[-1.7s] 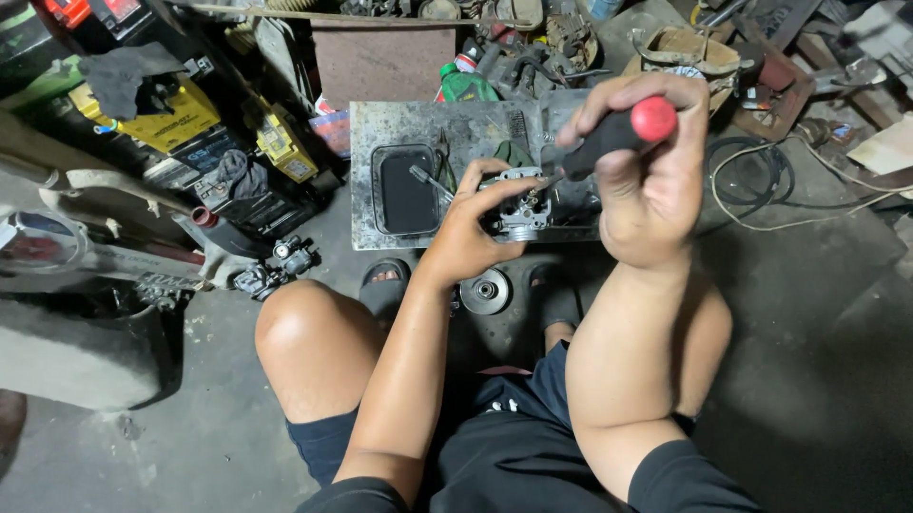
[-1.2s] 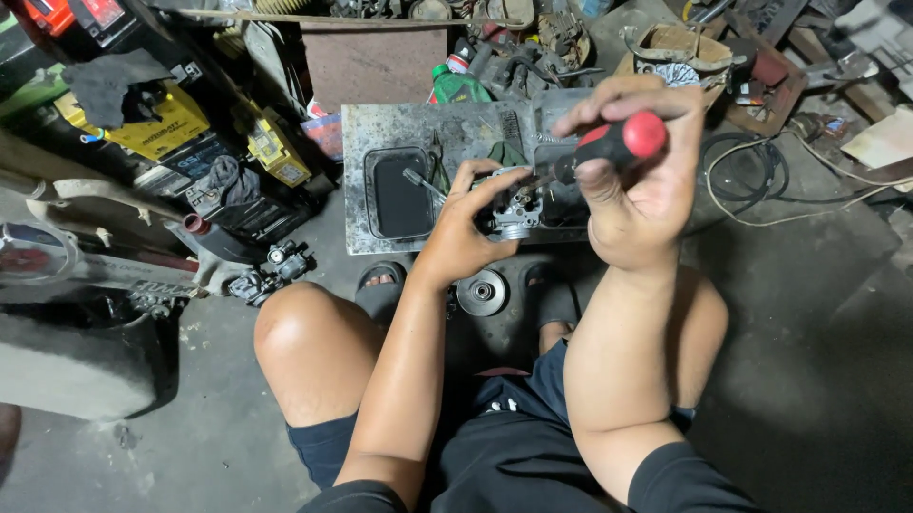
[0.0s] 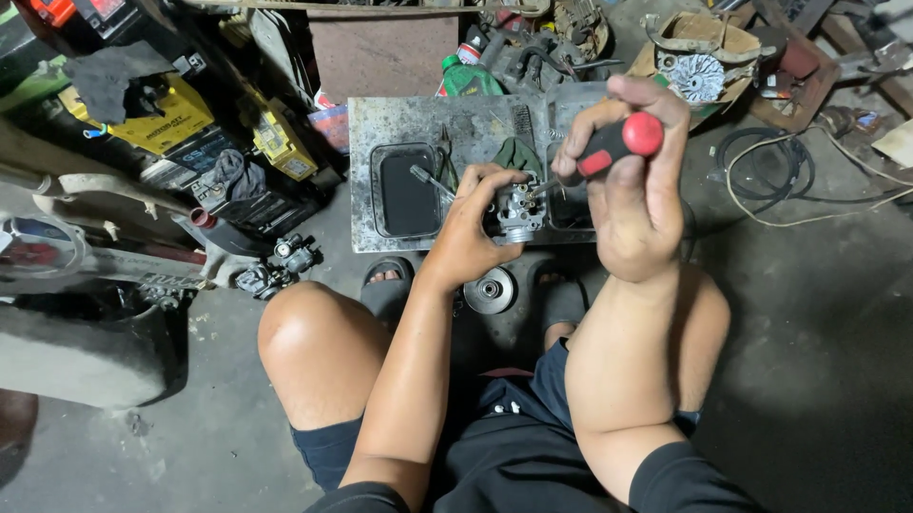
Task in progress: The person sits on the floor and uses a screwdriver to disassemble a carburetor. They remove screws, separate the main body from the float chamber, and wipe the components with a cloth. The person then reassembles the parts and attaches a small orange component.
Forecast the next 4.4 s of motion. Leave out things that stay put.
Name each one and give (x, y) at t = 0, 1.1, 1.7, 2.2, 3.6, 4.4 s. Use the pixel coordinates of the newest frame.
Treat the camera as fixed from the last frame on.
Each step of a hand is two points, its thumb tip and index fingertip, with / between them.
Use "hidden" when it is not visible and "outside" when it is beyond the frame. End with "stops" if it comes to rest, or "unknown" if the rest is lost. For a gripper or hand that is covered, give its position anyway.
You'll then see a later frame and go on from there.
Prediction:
red and black screwdriver: (605, 150) (620, 153) (631, 141) (633, 138) (638, 132) (619, 150)
left hand: (515, 245)/(526, 180) (515, 237)/(537, 182) (514, 240)/(539, 184) (518, 246)/(541, 185) (510, 254)/(548, 193) (512, 249)/(537, 183)
right hand: (632, 155)/(616, 95) (603, 167)/(648, 127) (626, 153)/(646, 109) (634, 143)/(647, 106) (648, 129)/(653, 92) (653, 163)/(650, 95)

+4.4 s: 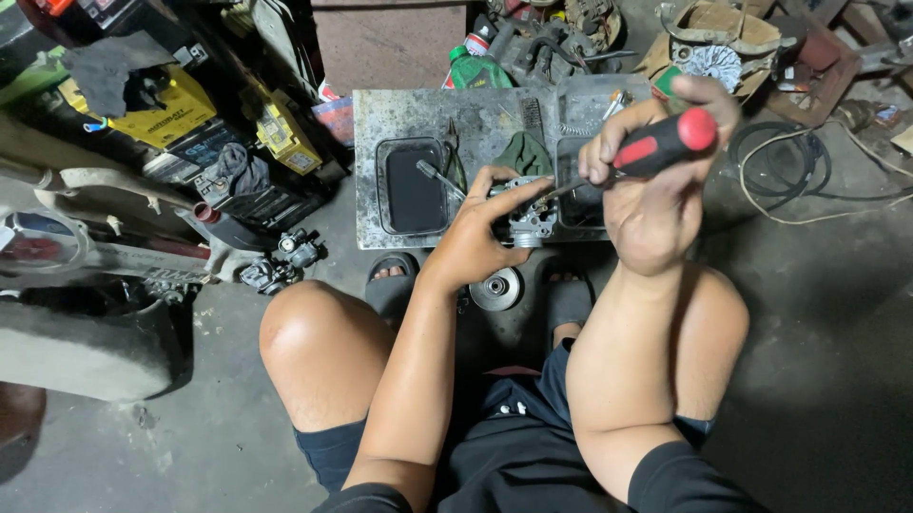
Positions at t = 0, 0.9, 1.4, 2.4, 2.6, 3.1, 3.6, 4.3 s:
red and black screwdriver: (642, 154) (630, 156) (623, 152) (636, 145) (637, 146) (629, 146) (618, 129) (541, 98)
silver metal carburetor: (526, 212) (524, 211) (525, 215) (519, 205) (518, 203) (512, 199) (494, 185) (433, 161)
left hand: (521, 249)/(549, 182) (522, 249)/(549, 192) (523, 253)/(554, 197) (517, 242)/(542, 182) (517, 239)/(542, 180) (513, 236)/(534, 180) (499, 220)/(512, 159) (459, 180)/(401, 120)
right hand: (679, 168)/(676, 95) (628, 168)/(645, 125) (629, 164)/(631, 126) (644, 148)/(662, 116) (641, 146)/(662, 116) (634, 141)/(660, 117) (553, 145)/(528, 144) (536, 144)/(554, 113)

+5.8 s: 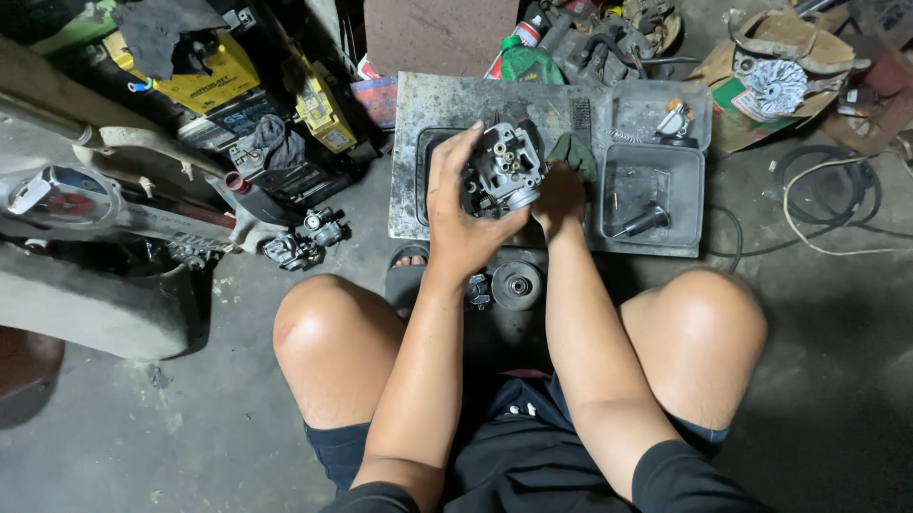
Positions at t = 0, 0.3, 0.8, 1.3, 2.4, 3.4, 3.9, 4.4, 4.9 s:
silver metal carburetor: (505, 167) (504, 168) (507, 165) (537, 173) (541, 172) (553, 178) (557, 184) (564, 186) (564, 178)
left hand: (524, 196)/(478, 124) (526, 194)/(477, 122) (526, 192)/(480, 118) (557, 196)/(517, 121) (565, 199)/(503, 114) (574, 213)/(529, 123) (572, 232)/(560, 127) (560, 211)/(552, 138) (564, 207)/(554, 183)
right hand: (547, 180)/(546, 170) (545, 185)/(546, 172) (557, 159)/(556, 163) (635, 189)/(633, 186) (633, 163)/(631, 156) (546, 180)/(572, 161) (528, 200)/(564, 161) (549, 189)/(559, 165) (587, 161)/(580, 160)

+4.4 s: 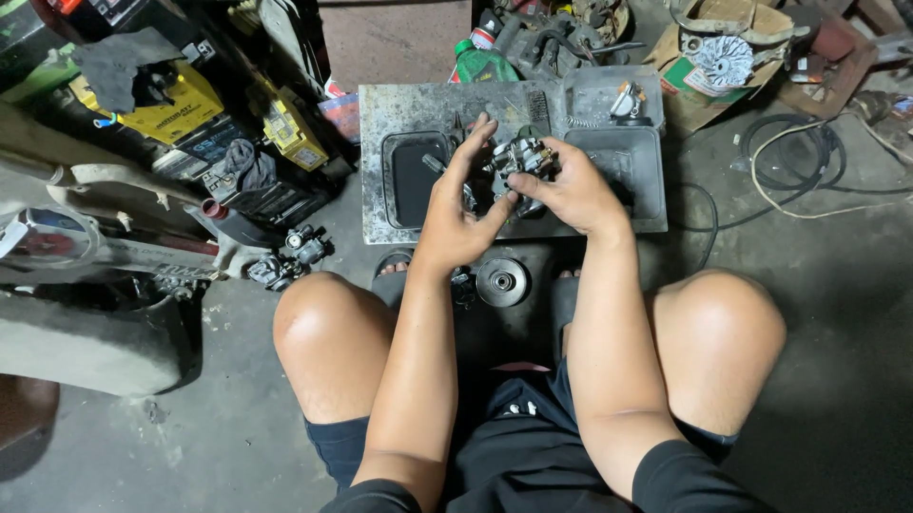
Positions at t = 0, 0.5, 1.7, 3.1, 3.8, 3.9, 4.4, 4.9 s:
silver metal carburetor: (516, 171) (517, 163) (514, 164) (433, 167) (443, 166) stops
left hand: (513, 194)/(493, 124) (515, 189)/(500, 166) (480, 161)/(446, 130) (379, 155)/(412, 134) (390, 141)/(425, 144) (392, 142)/(425, 146) (398, 147)/(427, 164) (395, 146)/(424, 164)
right hand: (505, 177)/(514, 153) (540, 146)/(535, 147) (528, 141)/(522, 159) (516, 169)/(498, 156) (485, 159)/(488, 154) (482, 166)/(486, 158) (467, 171)/(467, 160) (465, 180)/(460, 172)

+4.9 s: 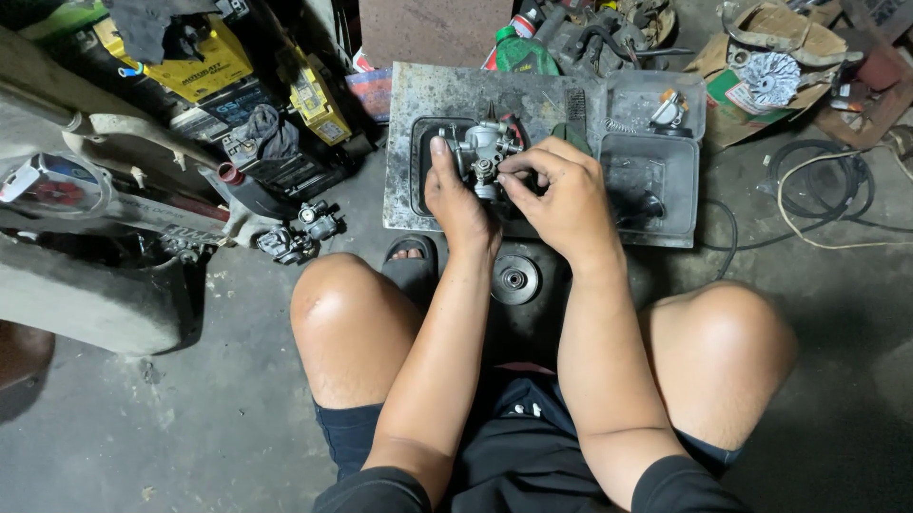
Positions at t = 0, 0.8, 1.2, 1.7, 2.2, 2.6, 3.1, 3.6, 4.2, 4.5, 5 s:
red and black screwdriver: (516, 134) (516, 134) (516, 134) (514, 135) (551, 94) (670, 54) (657, 129) (629, 136) (611, 133) (621, 131) (637, 131)
silver metal carburetor: (481, 155) (468, 156) (467, 157) (468, 154) (473, 159) (510, 163) (529, 177) stops
left hand: (436, 133)/(462, 154) (403, 133)/(439, 129) (380, 135)/(422, 118) (403, 127)/(436, 122) (421, 123)/(447, 124) (480, 131)/(456, 151) (505, 148)/(483, 153) (502, 148)/(476, 156) (506, 147)/(485, 153) stops
right hand: (504, 176)/(501, 168) (587, 137)/(571, 138) (532, 182)/(535, 162) (524, 175)/(533, 170) (551, 138)/(560, 131) (632, 118)/(627, 90) (596, 156)/(581, 116) (586, 159)/(565, 126) (573, 163)/(553, 132) (575, 161)/(555, 129) (579, 160)/(560, 129)

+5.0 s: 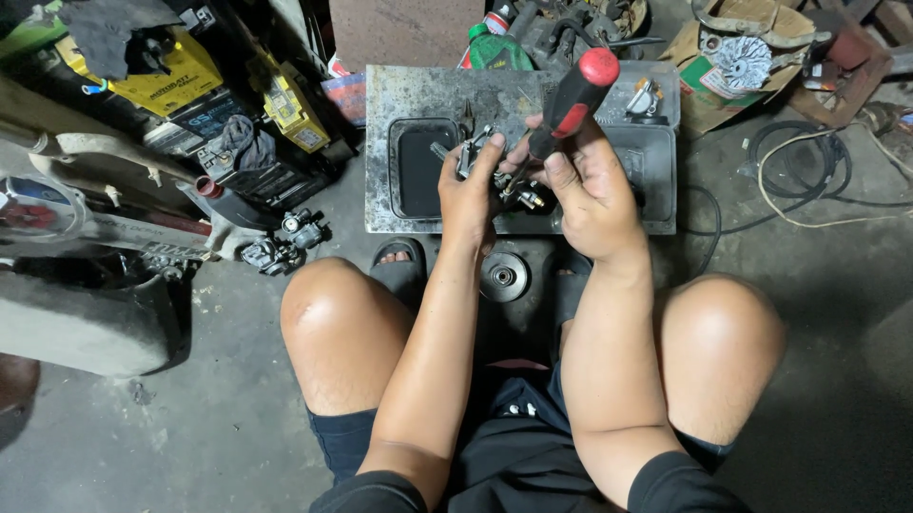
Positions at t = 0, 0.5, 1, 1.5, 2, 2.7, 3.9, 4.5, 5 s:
red and black screwdriver: (565, 114) (567, 111) (557, 118) (576, 113) (572, 120) (569, 128) stops
left hand: (487, 143)/(466, 150) (489, 143)/(468, 149) (494, 142)/(469, 149) (500, 143)/(473, 148) stops
right hand: (550, 152)/(530, 123) (552, 151)/(531, 120) (528, 162)/(546, 128) (532, 155)/(545, 123) (531, 158)/(541, 127) (522, 161)/(552, 144) (532, 159)/(554, 137) stops

